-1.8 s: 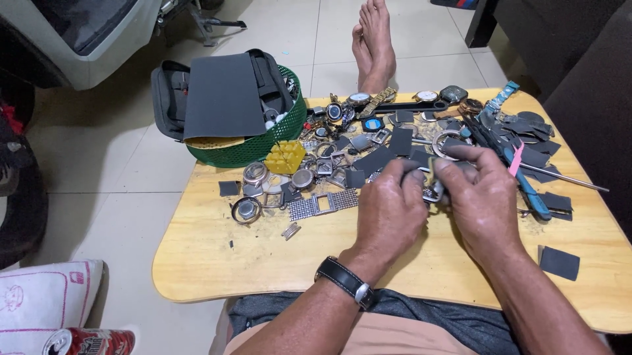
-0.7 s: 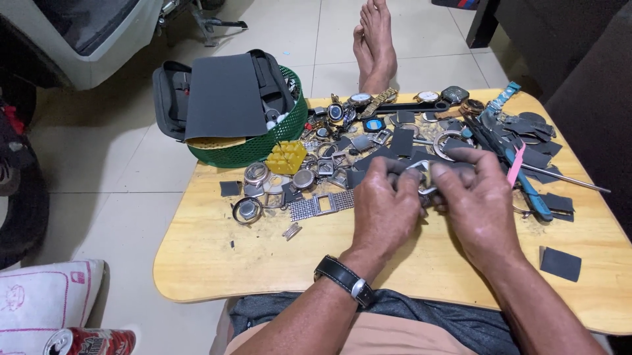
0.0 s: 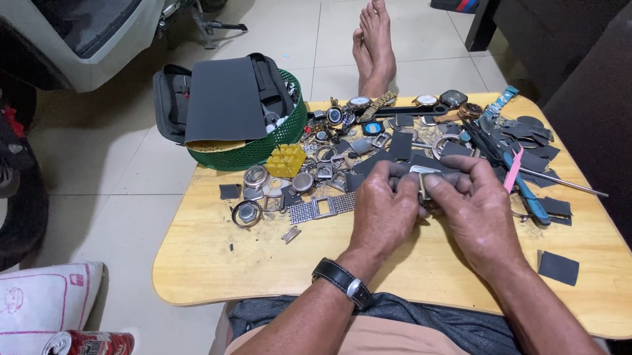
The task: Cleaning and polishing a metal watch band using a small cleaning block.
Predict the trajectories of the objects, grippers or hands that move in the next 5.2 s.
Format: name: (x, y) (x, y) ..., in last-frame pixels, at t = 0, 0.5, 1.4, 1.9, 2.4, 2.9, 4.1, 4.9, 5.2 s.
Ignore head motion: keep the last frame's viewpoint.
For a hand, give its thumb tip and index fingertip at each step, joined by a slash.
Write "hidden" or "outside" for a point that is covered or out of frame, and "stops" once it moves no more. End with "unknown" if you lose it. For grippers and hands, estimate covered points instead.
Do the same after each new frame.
square silver watch case: (423, 181) (427, 185) (434, 189) (422, 183) (420, 177) (437, 188) (427, 180) (419, 177) (419, 180)
small folded sandpaper block: (425, 185) (434, 174) (439, 169) (428, 180) (428, 183) (444, 172) (439, 172) (422, 187) (431, 174)
left hand: (415, 182)/(413, 176) (414, 185)/(422, 172) (421, 186)/(426, 178) (412, 180)/(415, 170) (413, 177)/(409, 174) (423, 187)/(428, 175) (421, 187)/(422, 172) (413, 180)/(411, 165) (417, 181)/(414, 167)
right hand: (434, 186)/(444, 161) (444, 172)/(452, 158) (446, 165)/(457, 156) (435, 176)/(444, 158) (437, 179)/(446, 158) (454, 167)/(462, 156) (445, 173)/(458, 160) (430, 188)/(444, 161) (437, 176)/(452, 158)

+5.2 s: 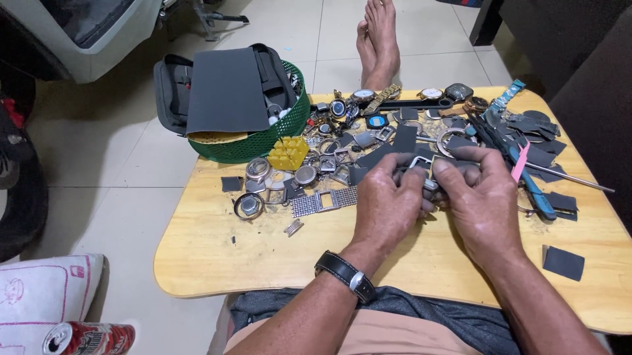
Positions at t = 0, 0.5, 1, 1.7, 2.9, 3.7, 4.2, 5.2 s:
square silver watch case: (423, 173) (431, 178) (426, 174) (440, 179) (420, 173) (432, 178) stops
small folded sandpaper block: (434, 167) (441, 164) (433, 173) (456, 146) (425, 184) (441, 166) (442, 166) (437, 164)
left hand: (421, 174)/(417, 160) (424, 178)/(424, 169) (421, 175)/(423, 160) (427, 177)/(431, 166) (406, 169)/(406, 160) (422, 178)/(431, 173) (420, 178)/(424, 175) (422, 177)/(429, 167)
right hand: (441, 169)/(456, 150) (448, 164)/(457, 150) (443, 171)/(446, 154) (463, 157)/(454, 147) (433, 185)/(438, 159) (450, 170)/(465, 152) (449, 168)/(463, 149) (445, 167)/(458, 153)

